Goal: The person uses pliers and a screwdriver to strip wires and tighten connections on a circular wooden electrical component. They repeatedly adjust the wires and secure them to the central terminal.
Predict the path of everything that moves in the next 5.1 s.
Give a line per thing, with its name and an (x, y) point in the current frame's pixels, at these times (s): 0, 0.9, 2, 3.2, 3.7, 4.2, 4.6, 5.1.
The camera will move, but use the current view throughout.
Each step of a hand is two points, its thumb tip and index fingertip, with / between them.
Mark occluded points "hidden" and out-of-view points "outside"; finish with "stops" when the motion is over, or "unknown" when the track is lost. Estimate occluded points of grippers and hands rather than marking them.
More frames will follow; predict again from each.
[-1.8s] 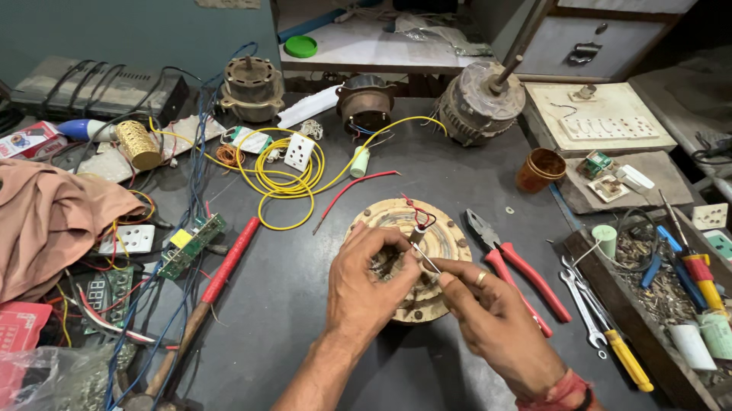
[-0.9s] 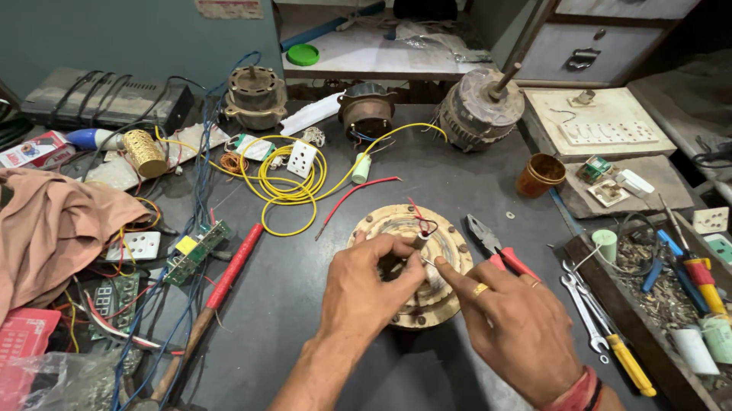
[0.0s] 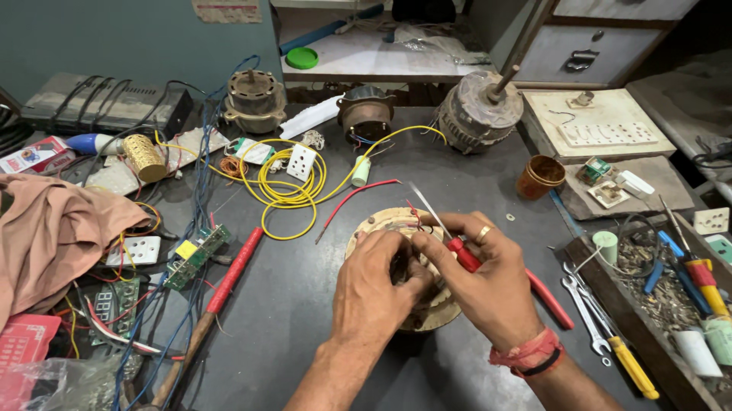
left hand: (426, 271)/(407, 250) (407, 259)/(406, 251) (416, 269)/(402, 259) (421, 274)/(405, 267) (418, 269)/(405, 263) (423, 274)/(410, 253) (416, 264)/(404, 251) (413, 266)/(406, 257)
right hand: (425, 243)/(428, 224) (432, 233)/(430, 228) (441, 239)/(434, 236) (437, 238)/(436, 219) (434, 234)/(441, 223) (428, 245)/(433, 230) (429, 237)/(437, 222) (430, 249)/(427, 229)

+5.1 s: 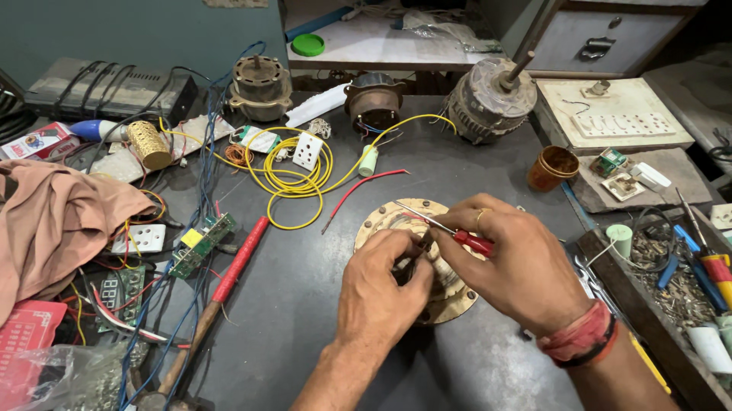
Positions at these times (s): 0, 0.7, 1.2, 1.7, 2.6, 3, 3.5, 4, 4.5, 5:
red-handled screwdriver: (456, 235) (462, 228) (464, 226) (462, 227) (461, 230) (466, 227) (459, 235) (465, 228) stops
left hand: (424, 260)/(418, 251) (427, 262)/(416, 254) (432, 267)/(415, 260) (429, 269)/(413, 260) (434, 274)/(410, 269) (423, 259)/(414, 254) (429, 267)/(411, 259) (429, 268)/(413, 261) (430, 270)/(411, 264) (428, 263)/(414, 256)
right hand: (443, 243)/(440, 223) (452, 240)/(448, 220) (442, 232)/(445, 217) (437, 232)/(441, 218) (444, 237)/(439, 224) (443, 238)/(442, 219) (446, 244)/(440, 227) (439, 231)/(440, 226) stops

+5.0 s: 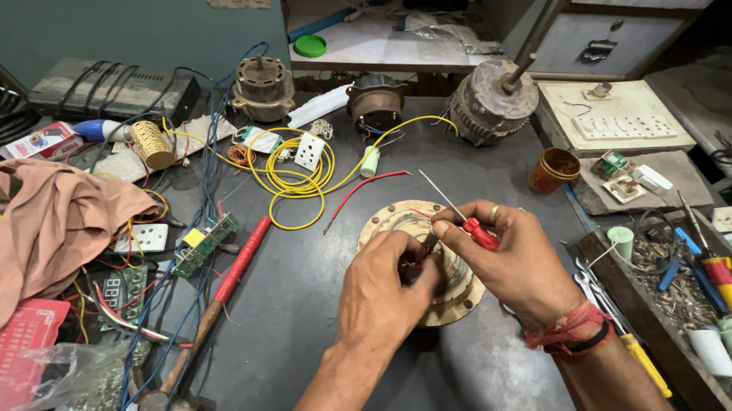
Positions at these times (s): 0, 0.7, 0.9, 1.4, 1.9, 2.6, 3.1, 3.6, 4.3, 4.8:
red-handled screwdriver: (469, 224) (471, 226) (469, 224) (470, 225) (492, 230) (464, 269) (461, 265) (459, 267) (517, 270) (483, 263)
left hand: (431, 262)/(417, 256) (426, 263)/(424, 252) (428, 267)/(423, 248) (421, 261)/(409, 238) (430, 257)/(422, 246) stops
right hand: (440, 229)/(436, 231) (442, 227)/(438, 230) (441, 228)/(437, 231) (446, 231)/(438, 223) (473, 235)/(463, 228) (476, 285)/(456, 270) (472, 278)/(455, 270) (463, 279)/(450, 271) (483, 270)/(479, 260) (445, 255)/(440, 225)

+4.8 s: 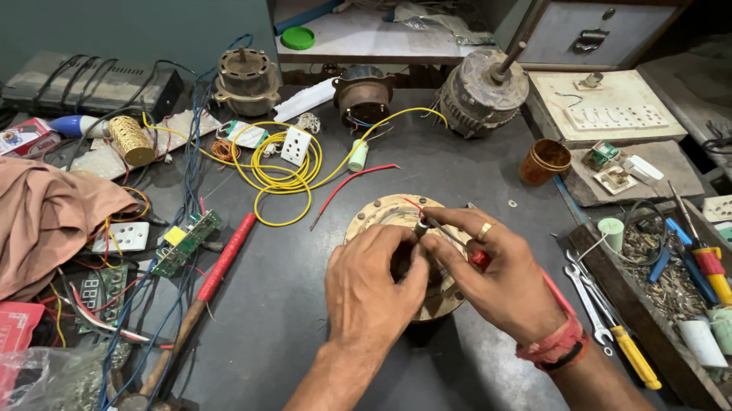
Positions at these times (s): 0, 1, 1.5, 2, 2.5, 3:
red-handled screwdriver: (471, 253) (483, 225) stops
right hand: (432, 245)/(428, 214) (436, 231)/(429, 226) (435, 226)/(422, 223) stops

